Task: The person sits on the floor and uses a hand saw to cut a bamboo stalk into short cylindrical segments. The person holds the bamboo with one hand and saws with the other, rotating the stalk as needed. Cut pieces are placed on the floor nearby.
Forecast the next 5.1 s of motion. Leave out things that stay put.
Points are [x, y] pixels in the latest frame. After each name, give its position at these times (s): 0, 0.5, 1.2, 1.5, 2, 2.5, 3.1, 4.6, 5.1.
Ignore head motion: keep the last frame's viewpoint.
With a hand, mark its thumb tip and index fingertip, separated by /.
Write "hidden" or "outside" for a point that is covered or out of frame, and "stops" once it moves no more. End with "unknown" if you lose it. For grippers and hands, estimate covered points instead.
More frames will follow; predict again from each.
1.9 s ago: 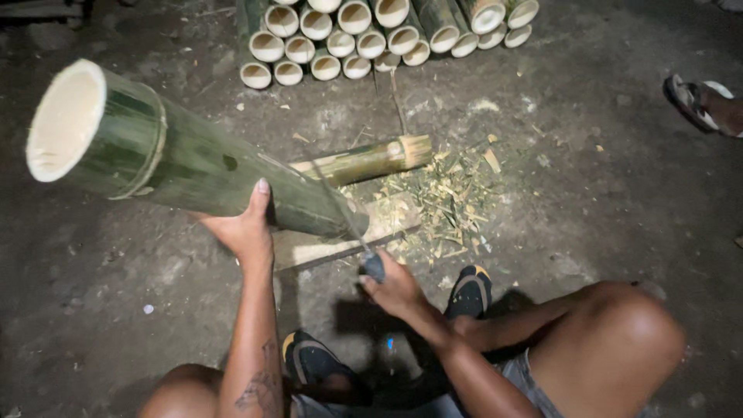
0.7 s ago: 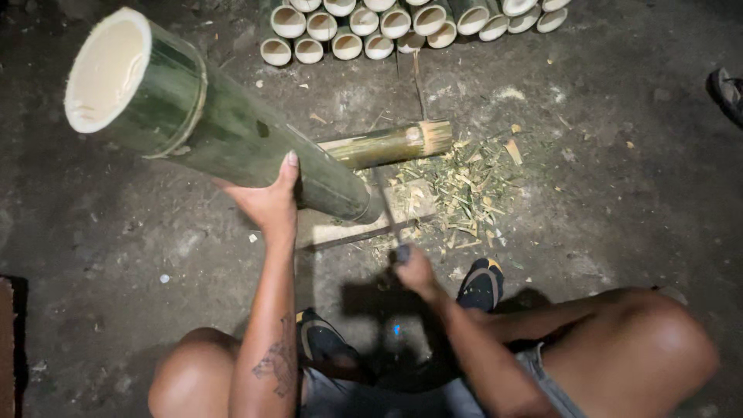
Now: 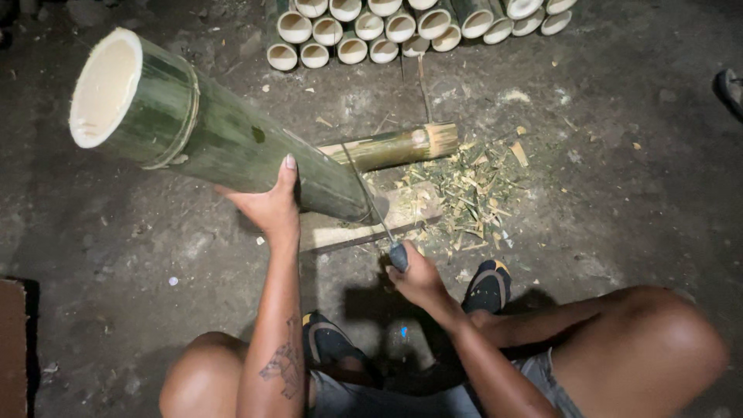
thick green bamboo stalk: [223, 137] [225, 141] [239, 129] [229, 124] [213, 134] [237, 135] [235, 137] [261, 143] [288, 143]
machete with dark handle: [374, 207] [395, 221] [397, 211] [398, 219] [389, 220] [397, 210] [401, 214] [368, 184] [388, 193]
left hand: [287, 161]/[216, 162] [286, 160]/[218, 163] [299, 164]/[244, 145] [296, 163]/[238, 148] [298, 159]/[237, 160] [309, 165]/[238, 157] [303, 169]/[258, 153] [325, 180]/[264, 159] [338, 189]/[299, 163]
right hand: [390, 272]/[398, 259] [398, 270]/[405, 261] [407, 270]/[413, 258] [407, 267]/[419, 255] [395, 265]/[410, 252] [410, 264]/[420, 251] [409, 261]/[421, 251] [394, 253]/[401, 241] [400, 259]/[408, 258]

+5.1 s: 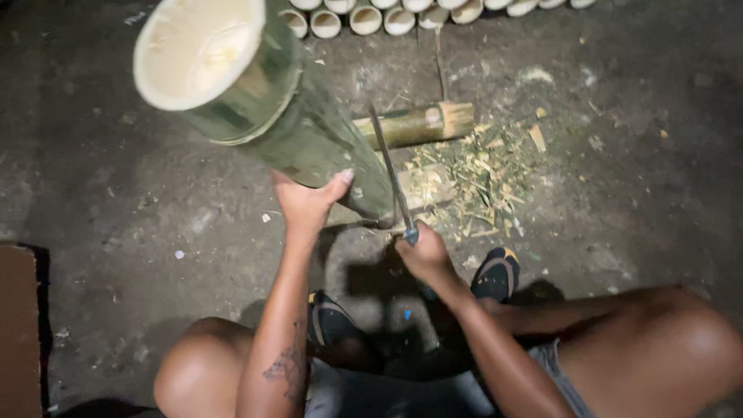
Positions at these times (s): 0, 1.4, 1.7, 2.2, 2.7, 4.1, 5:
thick green bamboo stalk: [290, 122] [221, 129] [224, 124] [222, 124] [231, 104] [237, 119] [227, 128]
machete with dark handle: [394, 178] [365, 184] [391, 202] [399, 209] [409, 209] [370, 189] [356, 187]
left hand: [343, 173]/[302, 145] [301, 157]/[239, 146] [302, 156]/[230, 148] [301, 155]/[231, 152] [308, 154]/[258, 126] [307, 168]/[262, 143] [295, 166]/[252, 149]
right hand: [404, 246]/[412, 246] [390, 242]/[398, 233] [399, 242]/[409, 234] [410, 244]/[420, 236] [410, 258]/[413, 262] [387, 250]/[395, 239] [386, 259]/[392, 244]

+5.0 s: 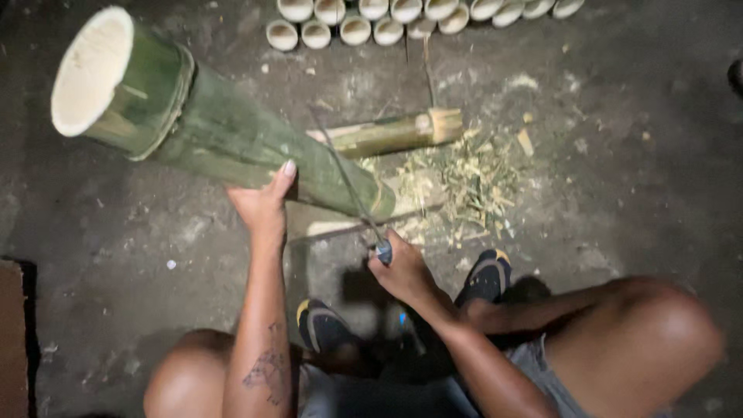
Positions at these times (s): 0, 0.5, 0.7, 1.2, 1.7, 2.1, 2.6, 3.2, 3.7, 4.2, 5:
thick green bamboo stalk: [223, 130] [212, 123] [215, 136] [201, 134] [195, 132] [264, 131] [260, 128] [234, 128] [220, 138] [204, 138] [226, 124]
machete with dark handle: [352, 189] [365, 194] [401, 206] [384, 209] [397, 199] [409, 215] [393, 183] [394, 198] [378, 187] [393, 200] [374, 199]
left hand: [289, 168]/[247, 151] [288, 163]/[230, 149] [287, 158]/[228, 142] [275, 155]/[207, 152] [269, 156]/[209, 158] [320, 175]/[267, 141] [315, 179]/[282, 149] [291, 173]/[255, 145] [290, 171]/[249, 150] [277, 169]/[227, 152] [296, 157]/[229, 148]
right hand: [381, 261]/[387, 245] [383, 248]/[391, 245] [399, 242]/[403, 242] [392, 245]/[403, 239] [403, 250]/[410, 253] [413, 254]/[421, 250] [392, 231]/[399, 231] [399, 239]/[406, 233] [385, 230]/[392, 227] [403, 242]/[411, 239] [388, 244]/[394, 237]

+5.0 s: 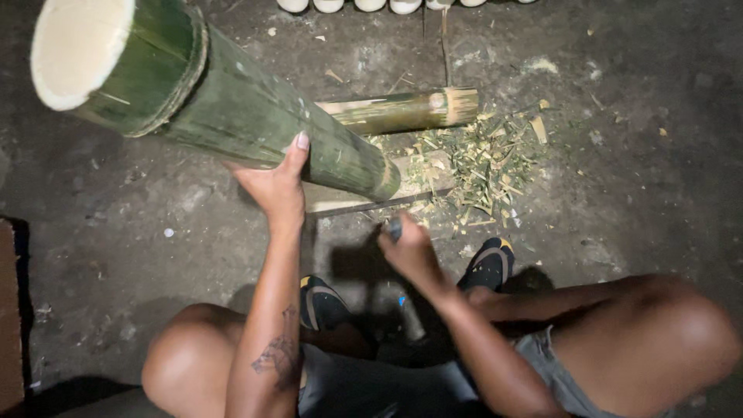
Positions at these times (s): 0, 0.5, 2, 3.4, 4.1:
thick green bamboo stalk: [226, 102] [246, 81] [203, 116] [193, 138] [225, 97]
machete with dark handle: [377, 188] [410, 199] [383, 190] [383, 181] [407, 202]
left hand: [300, 141]/[229, 128] [283, 144]/[249, 99] [278, 139]/[191, 139] [261, 134]/[185, 170] [280, 138]/[229, 109]
right hand: [390, 234]/[396, 227] [412, 252]/[415, 247] [380, 233]/[387, 232] [386, 236]/[396, 230] [403, 253]/[406, 246]

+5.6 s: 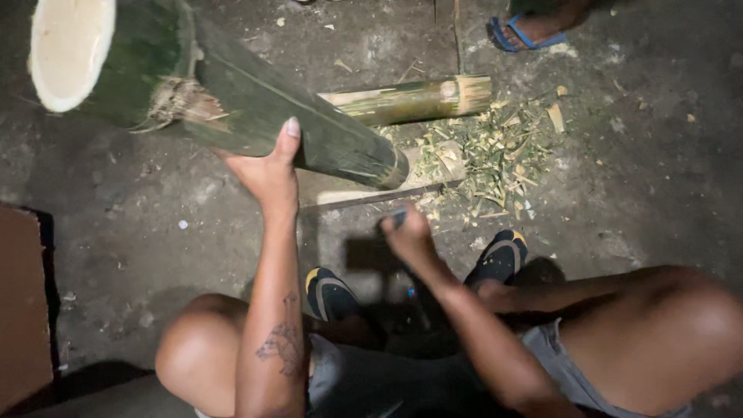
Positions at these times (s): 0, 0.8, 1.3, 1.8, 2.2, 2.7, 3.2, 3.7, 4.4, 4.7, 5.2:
thick green bamboo stalk: [223, 99] [217, 108] [219, 108] [254, 84] [251, 105] [235, 96] [225, 97] [218, 102] stops
machete with dark handle: [387, 180] [370, 170] [375, 182] [425, 192] [366, 162] [355, 152] [344, 151] [386, 175] [398, 177] [400, 168] [417, 182]
left hand: [293, 127]/[217, 115] [276, 123]/[204, 127] [284, 117]/[208, 130] [299, 133]/[256, 101] [302, 139]/[255, 114] [296, 138]/[239, 114] [291, 132]/[232, 116] [281, 132]/[223, 116] [282, 126]/[210, 122] [287, 127]/[208, 131] [281, 119]/[210, 125]
right hand: [392, 220]/[400, 211] [390, 230]/[401, 224] [386, 237]/[396, 232] [422, 233]/[427, 241] [397, 239]/[409, 215] [395, 239]/[402, 222] [389, 238]/[397, 221] [404, 229]/[412, 211] [410, 231]/[414, 218] [404, 231]/[412, 219] [418, 235]/[422, 222]

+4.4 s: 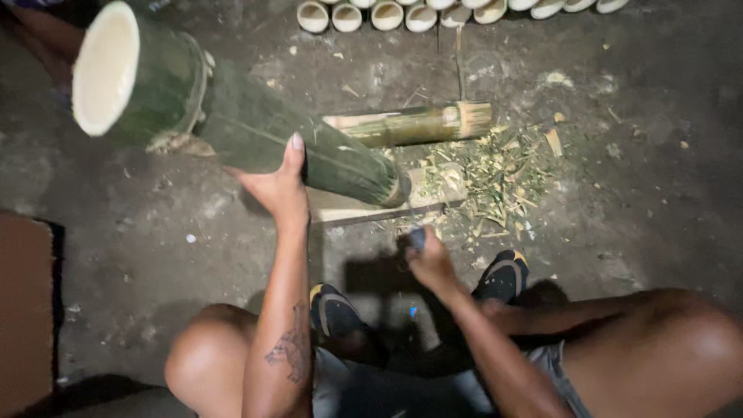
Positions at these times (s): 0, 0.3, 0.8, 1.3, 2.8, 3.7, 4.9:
thick green bamboo stalk: [238, 118] [242, 124] [243, 122] [259, 114] [251, 116] [282, 106] [235, 117]
machete with dark handle: [404, 195] [406, 187] [421, 201] [384, 196] [370, 190] [420, 205] [391, 201]
left hand: [300, 143]/[233, 137] [304, 145]/[230, 145] [299, 137]/[234, 139] [312, 154]/[272, 126] [314, 146]/[248, 136] [324, 152]/[278, 116] [289, 151]/[240, 135]
right hand: [413, 248]/[418, 236] [408, 247]/[415, 236] [420, 252]/[425, 240] [397, 254]/[409, 236] [396, 266]/[404, 247] [419, 253]/[429, 242] [398, 251]/[409, 230]

